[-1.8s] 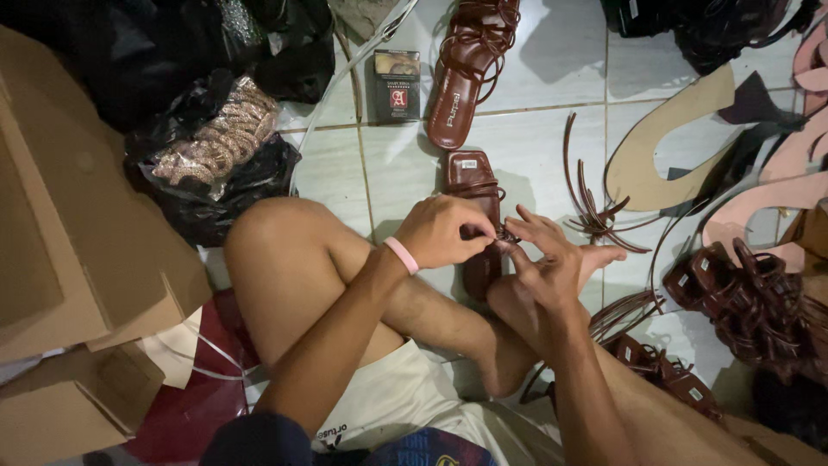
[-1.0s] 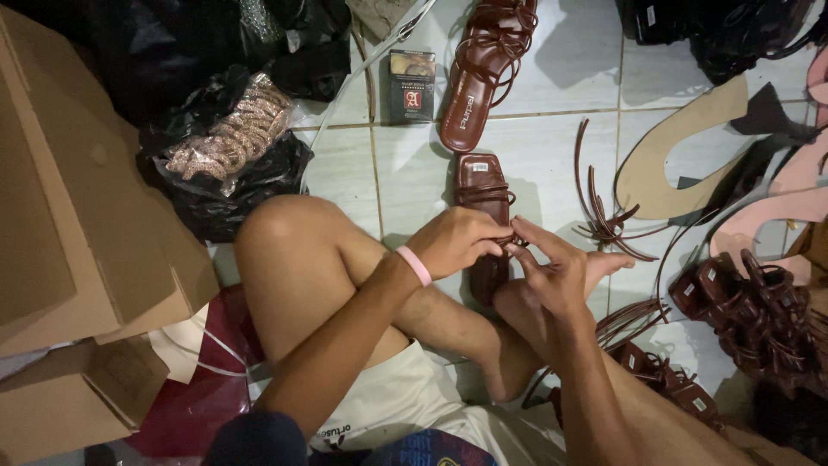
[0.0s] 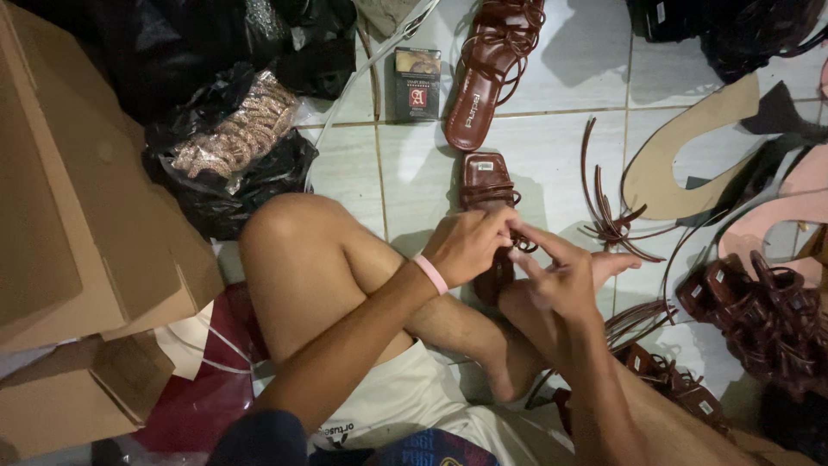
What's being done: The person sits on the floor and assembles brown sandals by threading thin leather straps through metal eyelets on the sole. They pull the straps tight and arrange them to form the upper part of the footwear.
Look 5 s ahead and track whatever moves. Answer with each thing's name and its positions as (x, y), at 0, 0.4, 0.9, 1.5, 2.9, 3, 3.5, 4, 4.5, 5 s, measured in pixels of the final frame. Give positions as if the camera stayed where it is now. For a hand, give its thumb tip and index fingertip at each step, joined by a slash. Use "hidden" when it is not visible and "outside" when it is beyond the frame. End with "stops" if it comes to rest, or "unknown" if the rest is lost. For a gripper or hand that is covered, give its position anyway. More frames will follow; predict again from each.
left hand: (507, 236)/(512, 222) (507, 236)/(509, 219) (512, 250)/(517, 225) (511, 256)/(505, 233) (509, 246)/(510, 213) (509, 245)/(509, 214) (508, 245)/(510, 223) (503, 238)/(499, 229) stops
right hand: (518, 257)/(524, 223) (530, 251)/(524, 232) (524, 244)/(523, 228) (526, 242)/(522, 231) (522, 244)/(517, 231) (521, 245)/(524, 225) (527, 240)/(520, 232) (504, 253)/(509, 227) (499, 244)/(505, 229) (495, 246)/(503, 222)

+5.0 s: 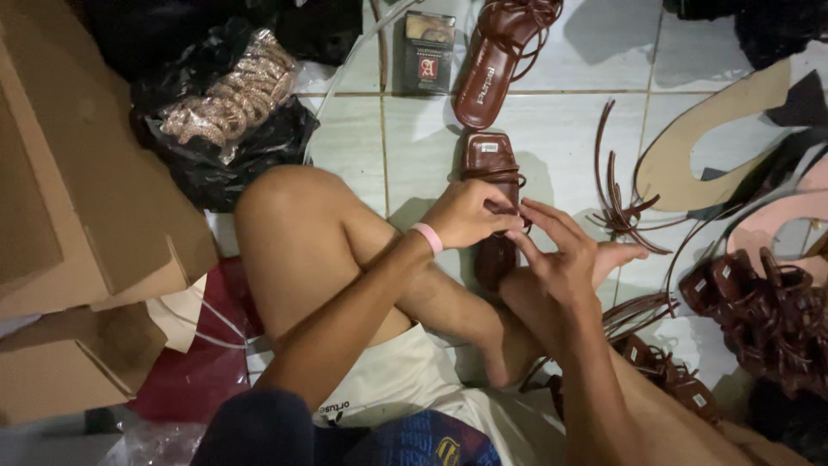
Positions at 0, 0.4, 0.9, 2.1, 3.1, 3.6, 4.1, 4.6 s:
left hand: (518, 220)/(510, 211) (520, 214)/(508, 210) (515, 214)/(501, 212) (519, 218)/(519, 213) (523, 226)/(521, 206) (530, 231)/(524, 211) stops
right hand: (511, 231)/(522, 206) (511, 227)/(519, 207) (513, 233)/(518, 217) (533, 220)/(537, 207) (539, 217)/(534, 197) (541, 218)/(535, 205) (540, 211)/(532, 210) (546, 211)/(542, 201)

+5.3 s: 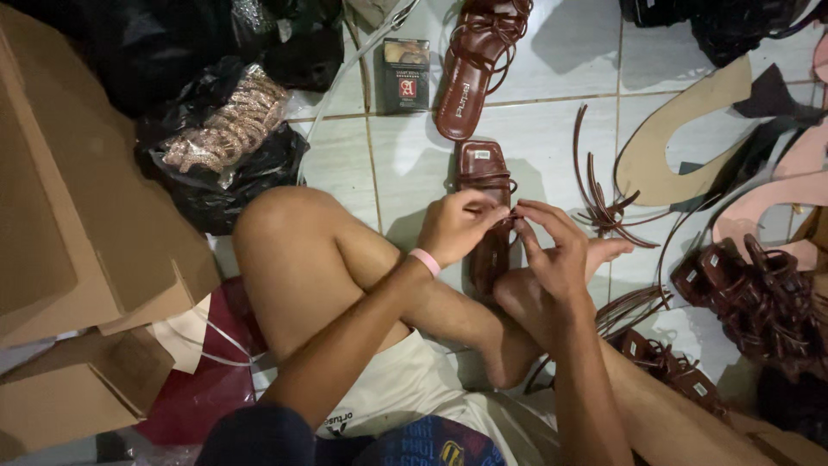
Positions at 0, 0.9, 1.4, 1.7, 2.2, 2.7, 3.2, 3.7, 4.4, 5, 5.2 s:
brown strappy sandal: (485, 216) (481, 218) (488, 216) (488, 214) (488, 214) (486, 207) (494, 206) (488, 201) (501, 215) stops
left hand: (506, 210)/(494, 198) (509, 212)/(496, 207) (511, 204)/(492, 211) (512, 209)/(492, 214) (517, 229)/(515, 204) (506, 220)/(512, 210) (519, 223)/(523, 213) (521, 227)/(517, 212) (513, 228)/(525, 192) (517, 231)/(536, 203) (523, 235)/(534, 217)
right hand: (519, 224)/(520, 206) (503, 230)/(509, 209) (502, 223)/(512, 214) (501, 229)/(513, 222) (520, 229)/(523, 219) (524, 227)/(525, 219) (532, 233)/(533, 225) (534, 219)/(529, 204) (552, 213)/(544, 201) (544, 221)/(534, 210) (541, 222)/(530, 215)

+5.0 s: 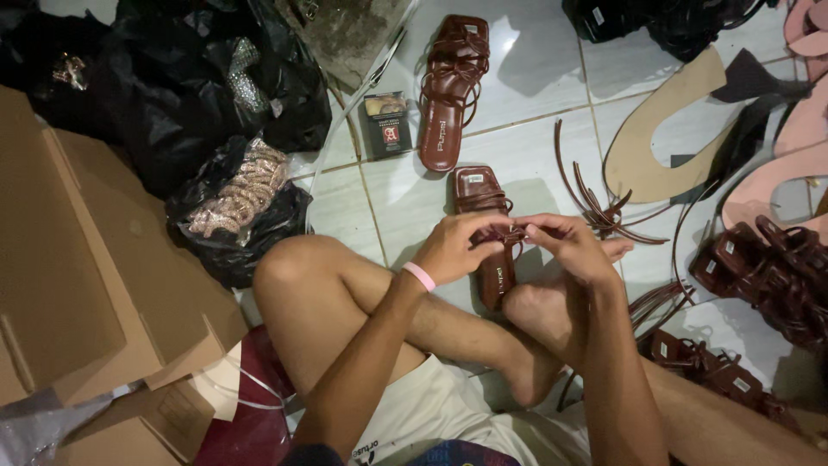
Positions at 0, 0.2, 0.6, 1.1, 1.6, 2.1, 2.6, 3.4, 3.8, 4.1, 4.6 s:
brown strappy sandal: (488, 236) (488, 235) (491, 239) (509, 241) (507, 248) (508, 251) (511, 255) (479, 254) (477, 263) (477, 309) (484, 307)
thin brown leather strap: hidden hidden hidden hidden hidden hidden (626, 198) (701, 180) (630, 196) (565, 229) (518, 206)
left hand: (498, 247)/(510, 218) (505, 249)/(512, 231) (515, 254)/(522, 241) (521, 250)/(515, 236) (510, 252)/(506, 221) (495, 264)/(519, 244) (491, 275)/(522, 252) (462, 261)/(483, 244) (454, 275)/(475, 255) (474, 263)/(470, 250) (483, 289)/(494, 290)
right hand: (528, 232)/(518, 223) (525, 233)/(515, 228) (520, 233)/(515, 235) (529, 236)/(523, 231) (543, 227)/(537, 212) (606, 216)/(614, 210) (624, 188)/(630, 182) (665, 218)/(678, 206) (604, 215)/(594, 208) (544, 244)/(543, 242) (505, 255)/(504, 246)

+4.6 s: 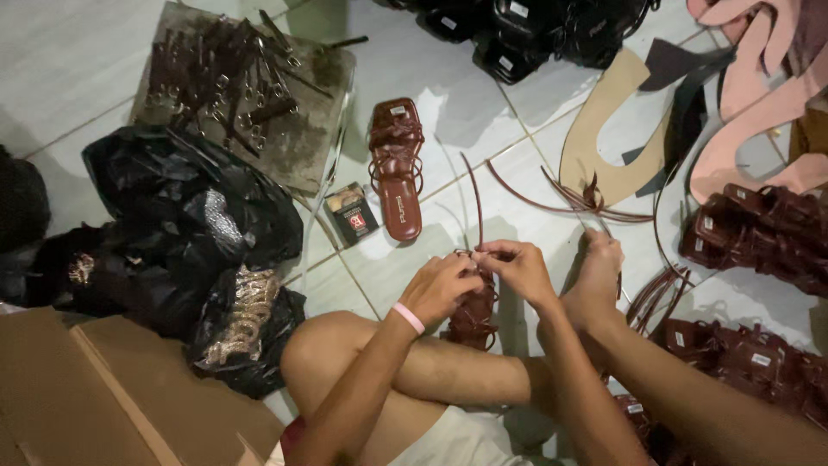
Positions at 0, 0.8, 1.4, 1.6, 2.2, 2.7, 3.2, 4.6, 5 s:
thin brown leather strap: (479, 214) (500, 264) (509, 309) (507, 319) (493, 319) (505, 288) (479, 295) (473, 288) (479, 285)
left hand: (466, 290)/(475, 288) (474, 285)/(477, 277) stops
right hand: (481, 257)/(479, 251) (498, 262)/(489, 256) (502, 293)/(499, 277) (504, 307)/(498, 289) (501, 350)/(490, 332) (488, 314)/(496, 309) (456, 301)/(457, 299) (464, 298)/(480, 283) (480, 289)/(483, 281)

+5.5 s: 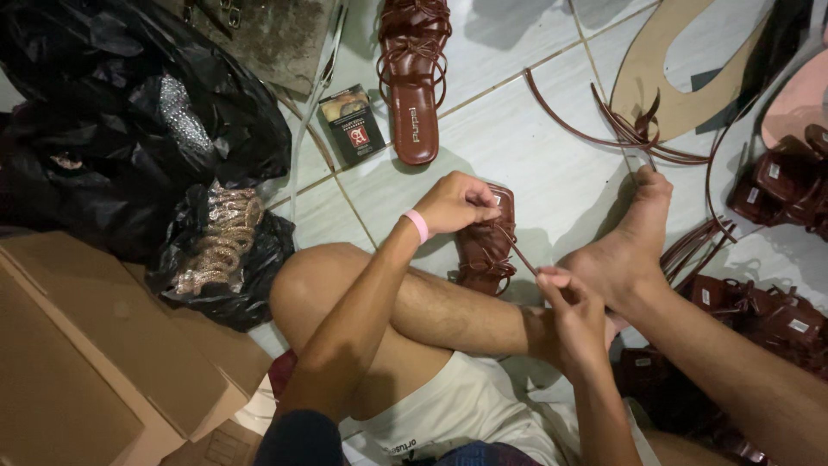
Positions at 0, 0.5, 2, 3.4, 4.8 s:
thin brown leather strap: (520, 256) (520, 272) (547, 250) (551, 235) (544, 233)
left hand: (496, 214)/(495, 211) (494, 212)/(493, 211) (494, 221)/(503, 210) (494, 227)/(500, 212) (497, 234)/(502, 211)
right hand: (543, 284)/(542, 283) (546, 323)/(541, 323) (536, 245)/(520, 242) (543, 305)/(555, 265) (563, 242)/(561, 226)

